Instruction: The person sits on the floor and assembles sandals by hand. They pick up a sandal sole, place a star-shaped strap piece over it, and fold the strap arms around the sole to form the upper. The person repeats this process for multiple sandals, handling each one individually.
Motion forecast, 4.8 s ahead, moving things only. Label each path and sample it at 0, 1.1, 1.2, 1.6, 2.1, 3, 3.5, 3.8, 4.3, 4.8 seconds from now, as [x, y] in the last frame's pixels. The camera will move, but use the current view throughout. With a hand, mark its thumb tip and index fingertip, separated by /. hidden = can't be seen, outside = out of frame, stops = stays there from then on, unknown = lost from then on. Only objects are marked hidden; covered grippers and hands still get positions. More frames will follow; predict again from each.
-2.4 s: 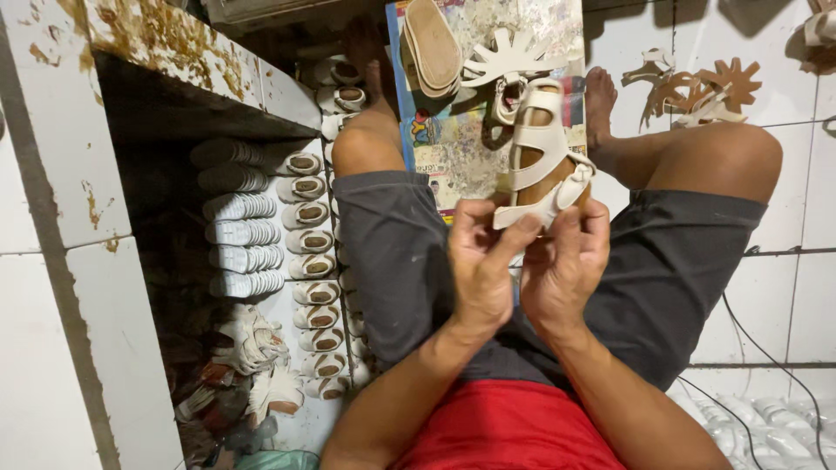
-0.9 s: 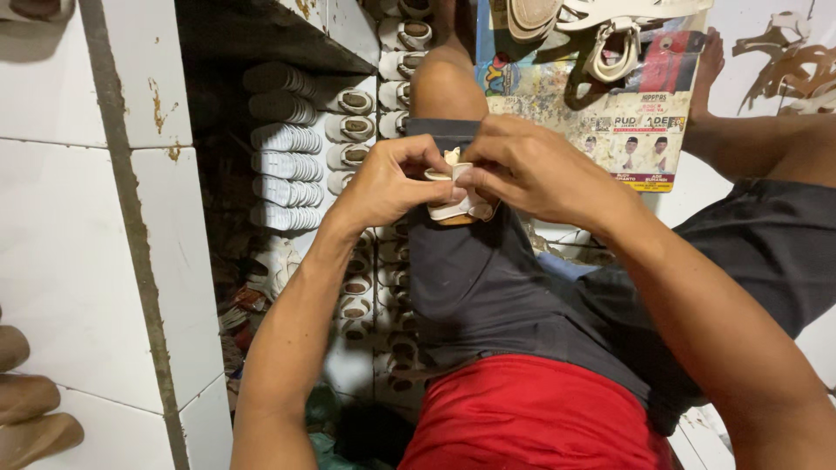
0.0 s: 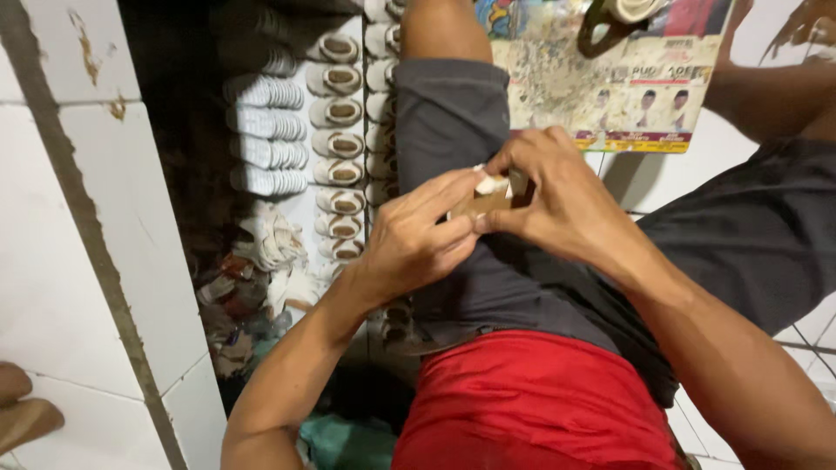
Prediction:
white sandal on a wooden last: [490, 196] [577, 164] [575, 148] [617, 159] [609, 182] [488, 169] [466, 168] [468, 177] [483, 191] [654, 114]
left hand: [474, 225]/[464, 217] [505, 204]/[489, 188] [501, 191]/[507, 187] [532, 204]/[604, 182] [528, 213]/[591, 208] [471, 197]/[452, 177] [453, 195]/[453, 166] [460, 207]/[456, 177] [478, 218]/[478, 162] [621, 212]/[579, 145]
right hand: [485, 231]/[497, 178] [597, 173]/[555, 71] [551, 97]/[545, 50] [559, 83]/[536, 109] [609, 136]/[621, 132] [471, 147]/[466, 123] [470, 156]/[461, 139] [491, 193]/[477, 175] [482, 180]/[481, 142] [647, 174]/[638, 106]

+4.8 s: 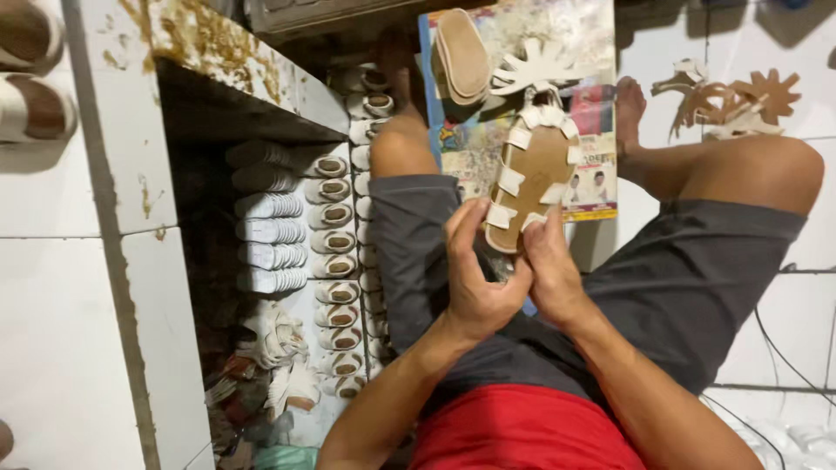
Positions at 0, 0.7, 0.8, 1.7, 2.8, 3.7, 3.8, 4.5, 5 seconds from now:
white sandal on a wooden last: [530, 179] [535, 254] [538, 268] [534, 329] [519, 243] [589, 291] [605, 301] [585, 283] [523, 286]
left hand: [528, 246]/[477, 202] [524, 265]/[524, 220] [521, 270]/[525, 235] [526, 306]/[535, 293] [472, 212]/[538, 191] [583, 337]/[560, 280] [585, 336]/[565, 282] [588, 329]/[572, 271] [483, 236]/[535, 232]
right hand: [538, 218]/[532, 176] [551, 281]/[550, 223] [559, 285]/[549, 233] [551, 292]/[527, 276] [581, 322]/[593, 282] [612, 240]/[571, 232] [619, 235]/[575, 233] [615, 236]/[580, 224] [586, 297]/[588, 263]

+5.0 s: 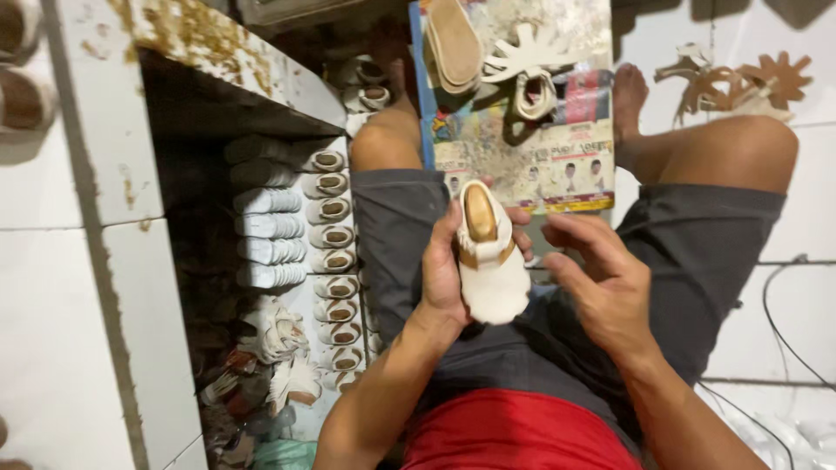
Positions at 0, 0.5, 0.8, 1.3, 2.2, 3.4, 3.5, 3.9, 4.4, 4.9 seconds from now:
white sandal on a wooden last: [490, 252] [508, 295] [492, 301] [487, 293] [496, 300] [498, 318] [494, 303] [490, 286] [507, 264] [435, 240]
left hand: [449, 201]/[503, 199] [486, 245]/[515, 230] [464, 259]/[487, 240] [480, 260]/[477, 230] [466, 248]/[489, 227] [455, 254]/[515, 244] [454, 246]/[511, 242] [460, 246]/[503, 246] [471, 253]/[458, 202] [426, 292]/[392, 214]
right hand: [551, 261]/[554, 227] [530, 296]/[535, 271] [526, 323]/[546, 312] [506, 317]/[516, 292] [542, 315]/[524, 297] [553, 266]/[549, 248] [556, 274]/[555, 257] [509, 308]/[508, 261] [546, 287]/[519, 278] [532, 238]/[508, 217]

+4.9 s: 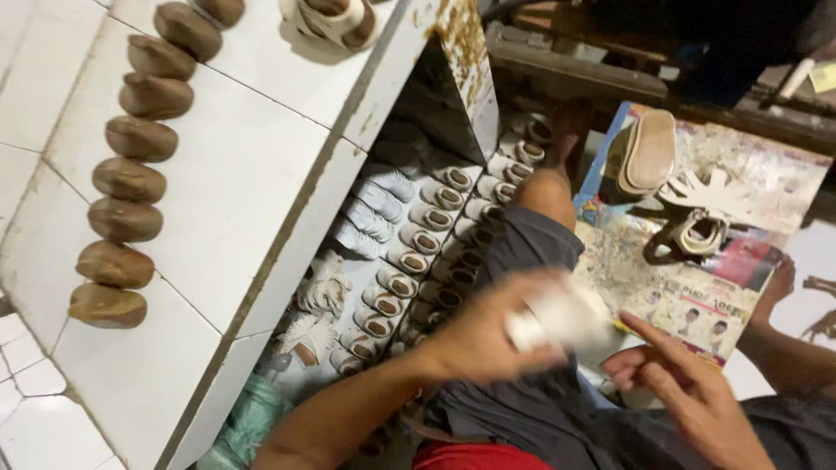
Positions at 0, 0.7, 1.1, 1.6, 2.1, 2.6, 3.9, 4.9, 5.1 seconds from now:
white sandal on a wooden last: [559, 317] [336, 36] [343, 60] stops
light wooden shoe last: [107, 307] [107, 307] [107, 307] [123, 282] [477, 304] [668, 316] [744, 227] [707, 268] [713, 264]
darker wooden shoe last: [115, 265] [115, 265] [115, 265] [142, 246] [451, 275] [631, 292] [659, 236] stops
tan sandal sole: [652, 149] [652, 149] [652, 149] [652, 149] [652, 149] [652, 149] [674, 119] [703, 232] [708, 228]
left hand: [553, 359]/[556, 279] outside [291, 76]/[250, 56] [160, 202]/[96, 214] [377, 225]/[338, 208] [641, 307]/[641, 292] [691, 101]/[714, 83] [714, 317]/[694, 214] [720, 317]/[697, 211]
right hand: [643, 368]/[624, 336] [654, 289]/[654, 270] [627, 280]/[639, 259] [620, 296]/[625, 275] [675, 358]/[684, 332] [713, 293]/[667, 279] [737, 221]/[745, 210] [682, 305]/[744, 292] [686, 304]/[746, 289]

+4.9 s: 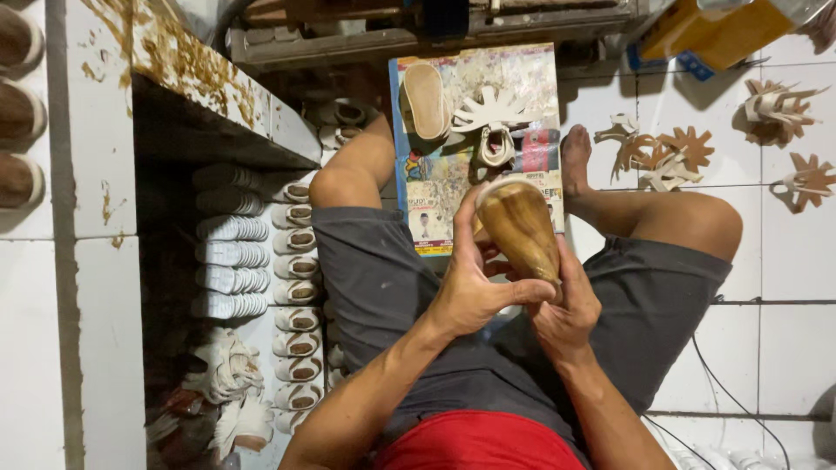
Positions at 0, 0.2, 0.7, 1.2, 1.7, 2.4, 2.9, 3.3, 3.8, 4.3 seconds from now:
light wooden shoe last: [520, 235] [522, 230] [509, 262] [553, 347] [525, 248] [431, 191] [470, 183] [519, 146] [529, 128] [497, 202]
tan sandal sole: [509, 184] [511, 179] [538, 266] [556, 301] [517, 198] [455, 204] [492, 205] [488, 190] [483, 169] [478, 145]
white star-shaped strap piece: [492, 114] [492, 114] [492, 114] [492, 114] [492, 114] [492, 114] [505, 101] [505, 103] outside hidden
left hand: [543, 293]/[482, 186] [548, 293]/[483, 182] [523, 307]/[488, 209] [548, 421]/[545, 289] [550, 321]/[488, 194] [445, 210]/[408, 164] [494, 216]/[463, 149] [533, 176]/[551, 98] [540, 169]/[556, 83] [524, 251]/[463, 153]
right hand: [521, 275]/[561, 238] [523, 274]/[560, 237] [581, 255]/[527, 232] [603, 312]/[539, 296] [528, 294]/[567, 260] [487, 183]/[505, 155] [482, 95]/[490, 89] [513, 51]/[513, 54] [819, 73]/[792, 85] [516, 267]/[547, 220]

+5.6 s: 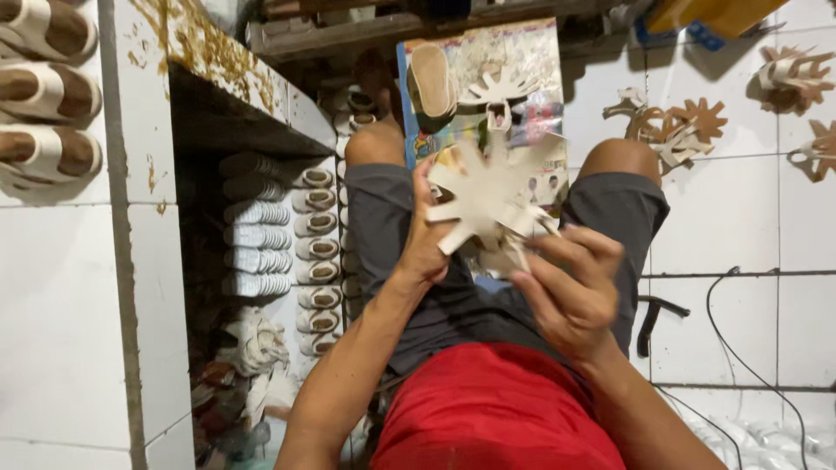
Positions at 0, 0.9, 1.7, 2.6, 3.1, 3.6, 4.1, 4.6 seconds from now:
light wooden shoe last: [507, 245] [465, 204] [475, 181] [477, 248] [469, 304] [467, 337] [466, 332] [469, 341]
white star-shaped strap piece: [494, 193] [442, 170] [446, 150] [486, 220] [476, 290] [478, 329] [471, 325] [473, 314]
left hand: [476, 213]/[442, 156] [448, 178]/[422, 145] [461, 200]/[465, 173] [487, 272]/[494, 245] [480, 351]/[471, 260] [476, 393]/[456, 282] [461, 407]/[462, 290] [458, 322]/[455, 295]
right hand: [524, 271]/[532, 263] [463, 211]/[468, 196] [471, 200]/[473, 189] [502, 216]/[516, 200] [489, 290]/[502, 293] [486, 331]/[507, 310] [477, 332]/[478, 307] [477, 328]/[475, 304]

